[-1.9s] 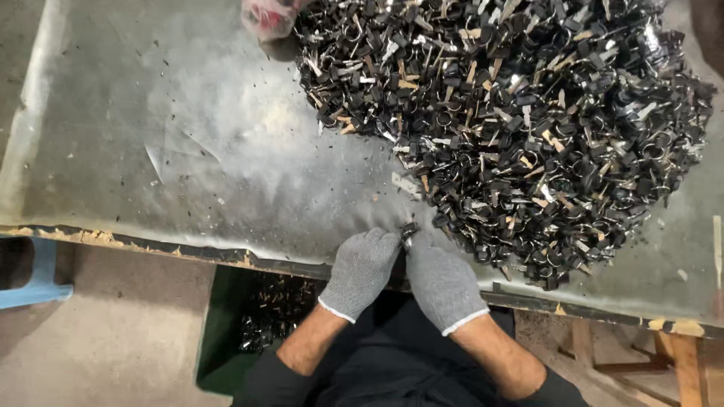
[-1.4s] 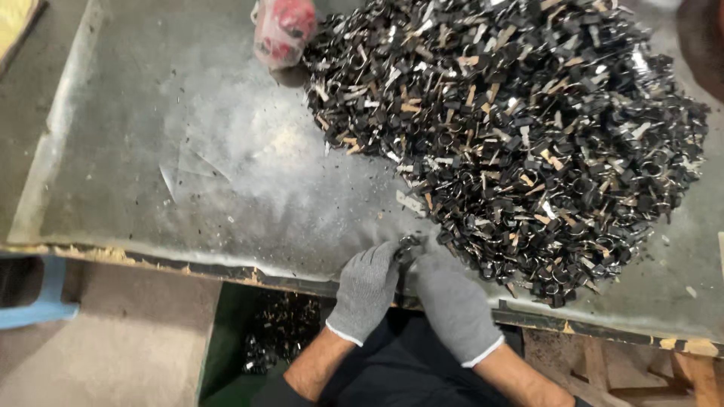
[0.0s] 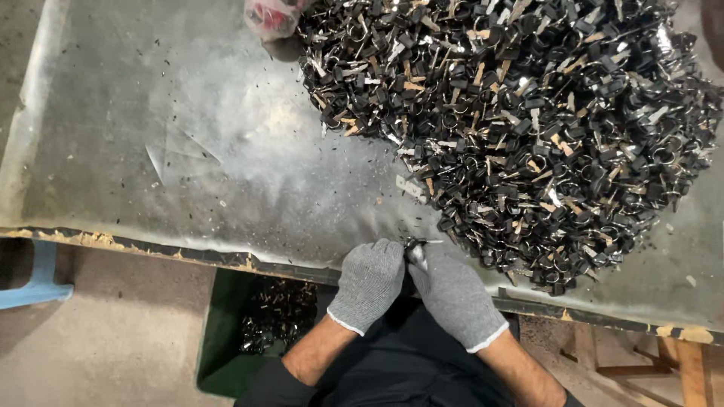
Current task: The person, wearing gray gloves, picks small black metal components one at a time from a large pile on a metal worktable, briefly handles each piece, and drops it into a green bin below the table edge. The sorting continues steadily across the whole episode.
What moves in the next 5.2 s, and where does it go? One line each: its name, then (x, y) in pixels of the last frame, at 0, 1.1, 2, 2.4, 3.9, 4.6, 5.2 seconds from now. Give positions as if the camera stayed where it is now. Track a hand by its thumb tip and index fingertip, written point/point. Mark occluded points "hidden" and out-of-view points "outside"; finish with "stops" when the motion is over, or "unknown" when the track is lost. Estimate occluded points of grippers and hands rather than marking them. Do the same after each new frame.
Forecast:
small hand blade tool with taped handle: (417, 256) (441, 247) (474, 241) (420, 252) (403, 281) (417, 248) (419, 246)
left hand: (397, 261)/(397, 255) (403, 261)/(399, 248) (404, 261)/(405, 252) (400, 256)/(394, 251) (405, 242)/(418, 209) (392, 251)/(396, 243) (394, 258)/(400, 243)
right hand: (416, 271)/(429, 255) (414, 255)/(425, 241) (434, 252)/(449, 238) (417, 268)/(432, 254) (406, 294)/(417, 276) (424, 258)/(426, 254) (419, 255)/(426, 236)

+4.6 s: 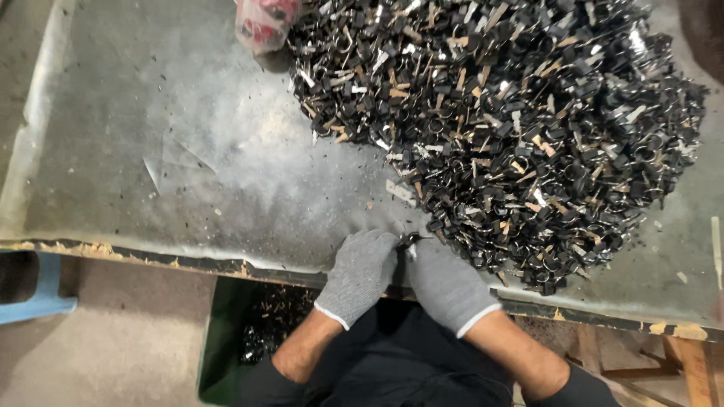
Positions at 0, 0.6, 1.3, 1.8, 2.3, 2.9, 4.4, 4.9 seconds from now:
black-headed keys on a ring: (408, 239) (404, 234) (400, 232) (403, 243) (402, 241) (384, 252) hidden hidden
left hand: (387, 256)/(391, 248) (388, 262)/(394, 247) (389, 261)/(388, 248) (390, 269)/(386, 268) (389, 260)/(382, 261) (363, 267)/(361, 262) (393, 255)/(394, 247) (394, 255)/(394, 245)
right hand: (418, 262)/(421, 258) (413, 259)/(420, 240) (409, 255)/(414, 237) (403, 265)/(412, 238) (409, 256)/(415, 237) (416, 270)/(420, 244) (412, 262)/(416, 229) (416, 261)/(428, 246)

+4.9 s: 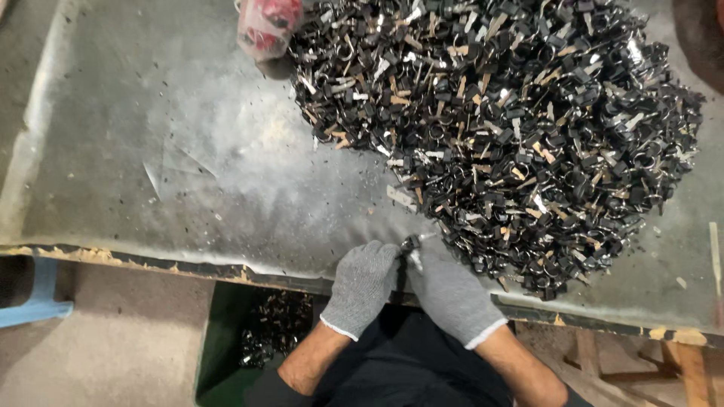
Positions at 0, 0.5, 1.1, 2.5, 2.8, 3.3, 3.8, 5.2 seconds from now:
black-headed keys on a ring: (409, 243) (407, 239) (401, 244) (403, 242) (396, 235) (407, 242) (405, 246) hidden
left hand: (394, 261)/(394, 251) (388, 270)/(398, 248) (393, 268)/(388, 266) (390, 261)/(394, 250) (389, 260)/(394, 241) (391, 265)/(391, 253) (391, 270)/(390, 265) (394, 260)/(393, 251)
right hand: (416, 267)/(428, 252) (417, 276)/(420, 269) (415, 279)/(425, 273) (413, 267)/(422, 246) (418, 271)/(422, 253) (418, 269)/(430, 228) (412, 272)/(420, 245) (406, 266)/(413, 244)

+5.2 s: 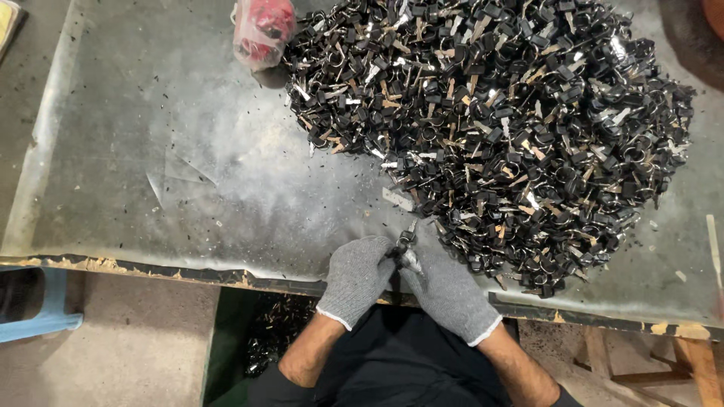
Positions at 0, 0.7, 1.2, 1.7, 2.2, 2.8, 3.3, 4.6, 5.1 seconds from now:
small hand blade tool with taped handle: (412, 260) (410, 252) (410, 247) (409, 250) (408, 253) (412, 250) (415, 247) (429, 258) (409, 262)
left hand: (393, 263)/(392, 254) (392, 252)/(395, 240) (393, 242)/(390, 231) (387, 260)/(389, 251) (390, 261)/(390, 252) (388, 261)/(389, 244) (390, 267)/(378, 229) (394, 259)/(391, 243) (386, 264)/(386, 254)
right hand: (404, 268)/(411, 246) (412, 252)/(421, 249) (409, 257)/(417, 234) (414, 263)/(419, 254) (412, 259)/(418, 221) (420, 266)/(420, 252) (405, 256)/(411, 230) (426, 277)/(432, 266) (406, 274)/(414, 258)

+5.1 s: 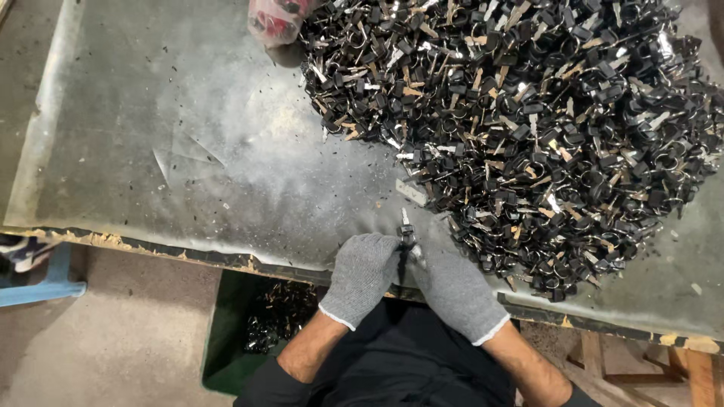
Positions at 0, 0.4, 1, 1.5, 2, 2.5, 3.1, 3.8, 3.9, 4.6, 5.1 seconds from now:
black-headed keys on a ring: hidden hidden hidden hidden hidden (422, 235) (427, 239) (402, 234) (410, 237) (411, 228) (407, 222)
left hand: (395, 255)/(395, 245) (395, 257)/(399, 244) (396, 255)/(406, 236) (398, 268)/(391, 265) (391, 236)/(389, 234) (414, 242)/(410, 235) (417, 251)/(423, 237) (388, 253)/(390, 220) (391, 254)/(391, 226) (390, 248)/(389, 221) (390, 247)/(400, 228)
right hand: (413, 266)/(422, 250) (420, 265)/(427, 220) (419, 264)/(425, 253) (426, 269)/(428, 263) (421, 279)/(425, 258) (430, 274)/(438, 248) (428, 273)/(440, 257) (419, 274)/(434, 232) (411, 270)/(425, 246) (420, 251)/(429, 222) (419, 257)/(426, 245)

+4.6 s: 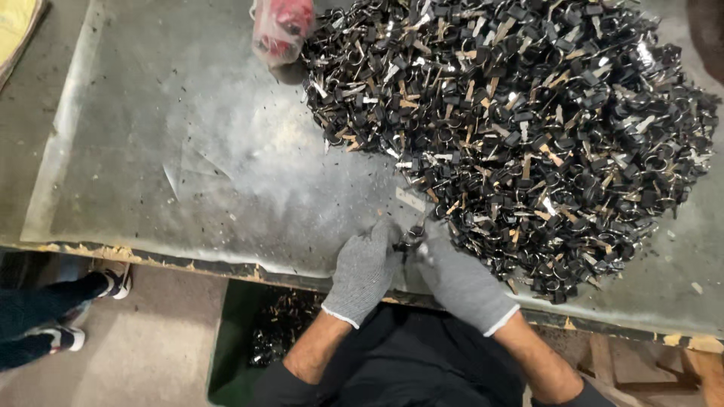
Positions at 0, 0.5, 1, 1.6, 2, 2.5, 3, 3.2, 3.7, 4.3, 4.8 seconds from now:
small hand blade tool with taped handle: (424, 252) (420, 254) (417, 256) (423, 256) (426, 274) (423, 265) (419, 261) (417, 256) (422, 253) (423, 264) (443, 267)
black-headed keys on a ring: hidden hidden hidden hidden (406, 252) (409, 242) (415, 248) (412, 245) (415, 239) (414, 252) hidden
left hand: (392, 256)/(390, 229) (392, 256)/(401, 236) (398, 262)/(394, 256) (401, 265)/(399, 267) (400, 262)/(392, 255) (400, 263)/(396, 250) (397, 267)/(401, 257) (396, 265)/(401, 251) (398, 265)/(396, 254) (403, 271)/(398, 271) (407, 259)/(397, 250)
right hand: (422, 258)/(429, 229) (420, 265)/(428, 253) (421, 260)/(427, 234) (420, 267)/(432, 242) (423, 284)/(431, 251) (426, 278)/(435, 251) (426, 269)/(435, 257) (423, 271)/(427, 265) (418, 261)/(428, 235) (425, 274)/(429, 262) (431, 276)/(444, 250)

